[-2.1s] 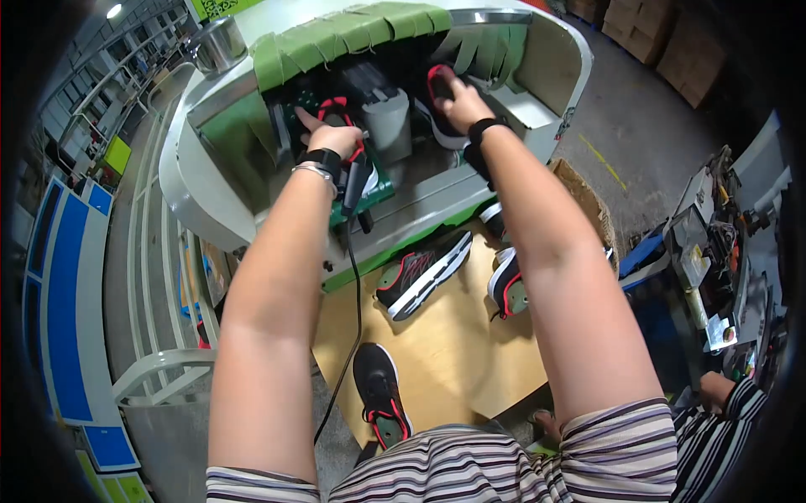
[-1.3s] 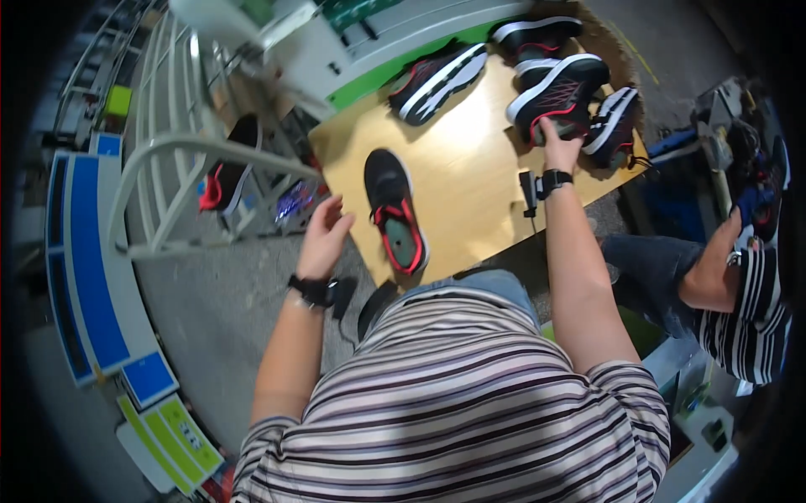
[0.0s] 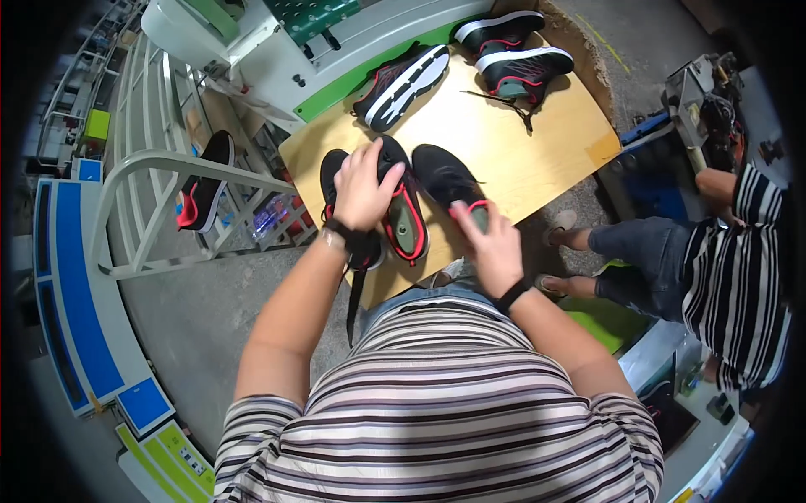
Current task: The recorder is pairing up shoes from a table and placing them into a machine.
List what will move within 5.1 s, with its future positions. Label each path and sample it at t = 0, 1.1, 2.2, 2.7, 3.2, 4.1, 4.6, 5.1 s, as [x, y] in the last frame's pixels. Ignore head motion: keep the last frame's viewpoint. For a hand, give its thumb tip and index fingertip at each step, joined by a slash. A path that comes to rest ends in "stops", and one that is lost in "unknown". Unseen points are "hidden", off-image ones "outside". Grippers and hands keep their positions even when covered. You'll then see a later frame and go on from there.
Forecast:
black sneaker with red trim: [338, 189] [338, 189] [338, 189] [338, 189] [338, 189] [343, 208] [343, 209] [344, 195]
black sneaker with red trim: [399, 201] [394, 200] [356, 151] outside outside stops
black sneaker with red trim: [451, 186] [451, 204] [477, 146] outside outside stops
black sneaker with red trim: hidden [567, 155] [567, 155] [559, 144] [551, 134] [443, 194] [432, 198] [438, 185]
left hand: [399, 168]/[376, 140] [384, 187]/[384, 188] [333, 152]/[318, 112] outside [276, 184]/[277, 177] [359, 220]/[324, 202] [360, 224]/[320, 204] [367, 225]/[317, 192]
right hand: [476, 240]/[460, 206] [478, 233]/[470, 228] [505, 155]/[511, 130] outside [551, 157]/[568, 128] [467, 199]/[476, 184] [443, 190]/[443, 187] [412, 222]/[455, 183]

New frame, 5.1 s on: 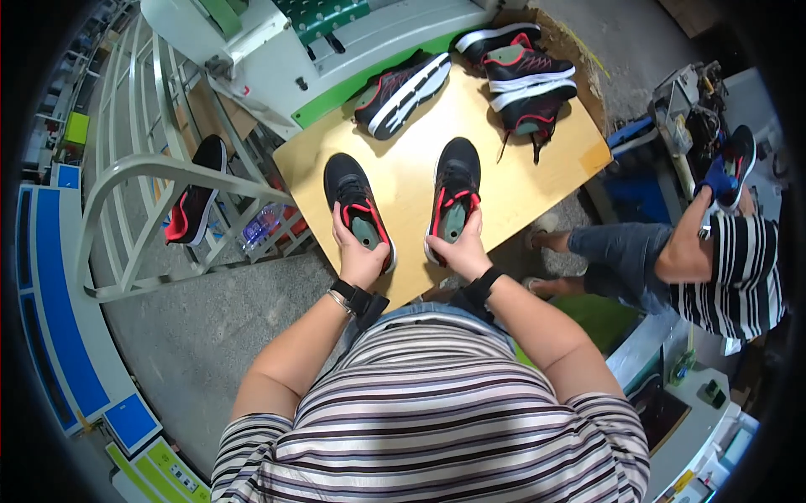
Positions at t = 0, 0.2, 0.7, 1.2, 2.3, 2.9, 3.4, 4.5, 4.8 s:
black sneaker with red trim: [356, 207] [371, 189] outside outside stops
black sneaker with red trim: [402, 94] [402, 94] [402, 94] [391, 80] [394, 217] [394, 217] [390, 235] [401, 213] [446, 139]
black sneaker with red trim: [534, 107] [534, 107] [534, 107] [534, 102] [469, 207] [353, 259] [343, 265] [354, 244] [355, 181]
black sneaker with red trim: [453, 199] [494, 178] outside outside hidden hidden hidden hidden hidden
left hand: [385, 240]/[331, 205] [360, 202]/[350, 163] outside [398, 83]/[363, 91] [366, 272]/[355, 250] [364, 277]/[337, 247] [380, 308]/[373, 292] [399, 285]/[345, 244] [349, 194]/[316, 156]
right hand: [431, 236]/[471, 197] [511, 193]/[512, 168] outside [531, 107]/[572, 99] [471, 241]/[485, 206] [381, 260]/[372, 239] [410, 234]/[408, 229] [417, 252]/[430, 203] [471, 155]/[481, 125]

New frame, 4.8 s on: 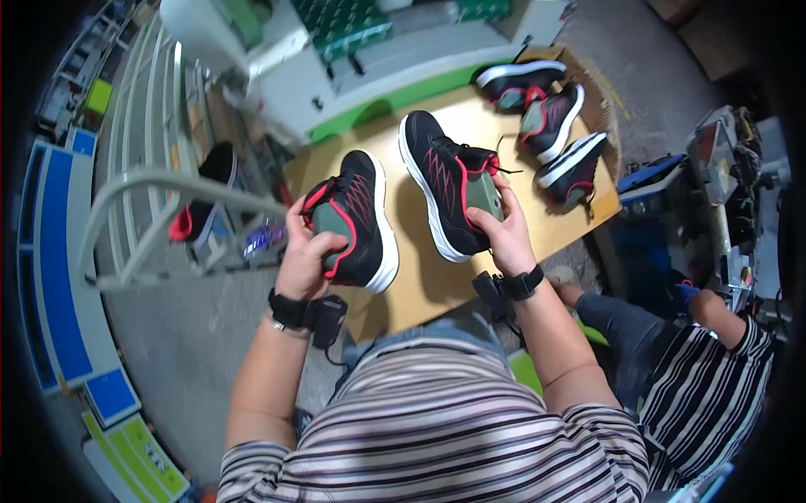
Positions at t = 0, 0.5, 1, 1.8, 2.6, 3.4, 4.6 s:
black sneaker with red trim: [451, 184] outside outside outside hidden hidden hidden
black sneaker with red trim: [354, 221] outside outside outside hidden hidden hidden
black sneaker with red trim: [573, 169] [573, 169] [573, 169] [582, 177] [537, 205] [366, 276] [364, 260]
black sneaker with red trim: hidden [636, 127] [636, 127] [521, 150] [437, 248] [427, 258] [429, 237]
left hand: [347, 236]/[320, 190] outside [380, 296]/[364, 258] [509, 180]/[484, 133] [414, 275]/[392, 240] [381, 281]/[366, 262] [388, 299]/[347, 256]
right hand: [472, 207]/[488, 175] outside [471, 240]/[473, 212] [573, 201]/[607, 203] [539, 237]/[562, 232] [407, 234]/[412, 207] [428, 287]/[453, 245]

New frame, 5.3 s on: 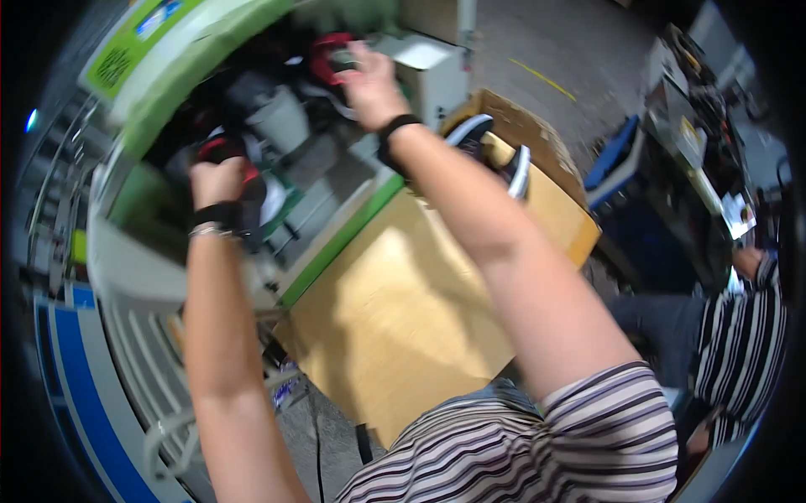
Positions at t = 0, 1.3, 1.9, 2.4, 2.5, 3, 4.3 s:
black sneaker with red trim: [470, 138] [401, 379] [385, 404] [400, 414] [400, 418] [402, 414] [407, 407]
black sneaker with red trim: [515, 172] [481, 360] [355, 409] [367, 410] [367, 410] [363, 424] [353, 403]
black sneaker with red trim: [234, 176] [216, 187] hidden hidden hidden hidden hidden
black sneaker with red trim: [335, 69] [284, 110] hidden hidden hidden hidden hidden
left hand: [229, 173]/[197, 162] [395, 410]/[405, 400] [383, 436]/[338, 411] [347, 417]/[328, 398] [333, 405]/[318, 386] [376, 445]/[370, 435] [397, 410]/[395, 411]
right hand: [329, 92]/[343, 57] [514, 394]/[496, 374] [405, 437]/[404, 414] [431, 432]/[426, 409] [430, 411]/[418, 398] [422, 428]/[417, 421] [427, 411]/[424, 403]

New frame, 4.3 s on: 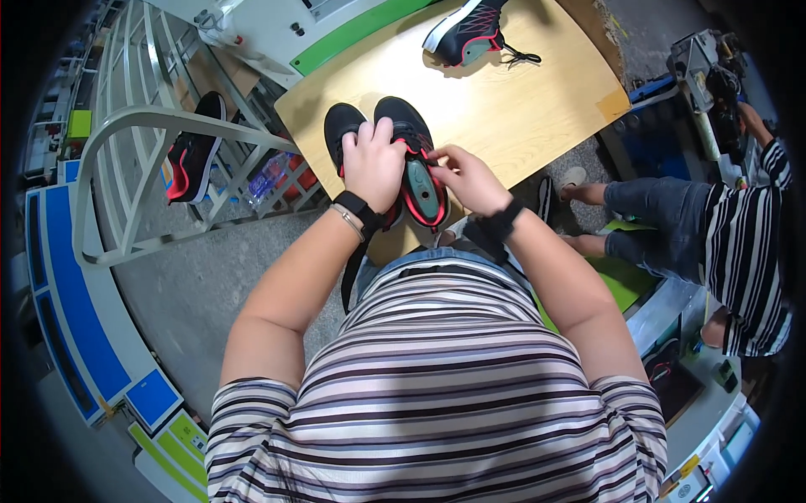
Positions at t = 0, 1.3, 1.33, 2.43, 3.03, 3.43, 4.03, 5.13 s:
black sneaker with red trim: [413, 161] [408, 159] [409, 158] outside outside outside hidden hidden
black sneaker with red trim: [348, 145] [348, 145] [348, 145] outside outside outside outside hidden
black sneaker with red trim: [467, 31] [467, 31] [467, 31] [467, 31] [467, 31] [470, 13] hidden [410, 153]
black sneaker with red trim: hidden [533, 38] [533, 38] [533, 38] [524, 16] [543, 32] [440, 95] [349, 193]
left hand: [402, 152]/[399, 154] [393, 155]/[394, 139] [392, 156]/[394, 140] outside outside [481, 34]/outside [396, 155]/[404, 156] [356, 234]/[363, 205]
right hand: [436, 171]/[434, 163] [422, 175]/[418, 158] [418, 175]/[416, 157] unknown

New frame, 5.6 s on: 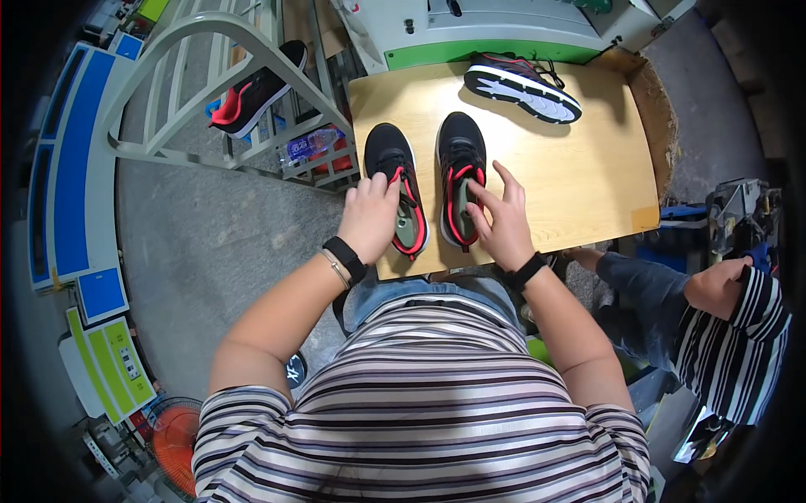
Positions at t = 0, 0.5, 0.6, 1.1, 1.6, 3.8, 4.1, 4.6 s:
black sneaker with red trim: [461, 179] [474, 173] [491, 166] outside outside hidden hidden hidden
black sneaker with red trim: [395, 186] [406, 180] [404, 171] outside outside hidden hidden hidden
black sneaker with red trim: [523, 88] [523, 88] [523, 88] [523, 88] [523, 88] [504, 189] [501, 182] [508, 198]
black sneaker with red trim: hidden hidden hidden hidden hidden [440, 122] [459, 113] [458, 114]
left hand: [391, 204]/[396, 183] [399, 189]/[384, 160] [426, 208]/[388, 160] outside [543, 49]/[551, 11] [443, 83]/[438, 76] [431, 132]/[439, 127] [448, 147]/[447, 111]
right hand: [472, 208]/[477, 184] [471, 206]/[500, 163] [500, 189]/[519, 159] outside [546, 105]/[554, 71] [493, 223]/[523, 193] [499, 217]/[525, 189] [505, 230]/[532, 198]

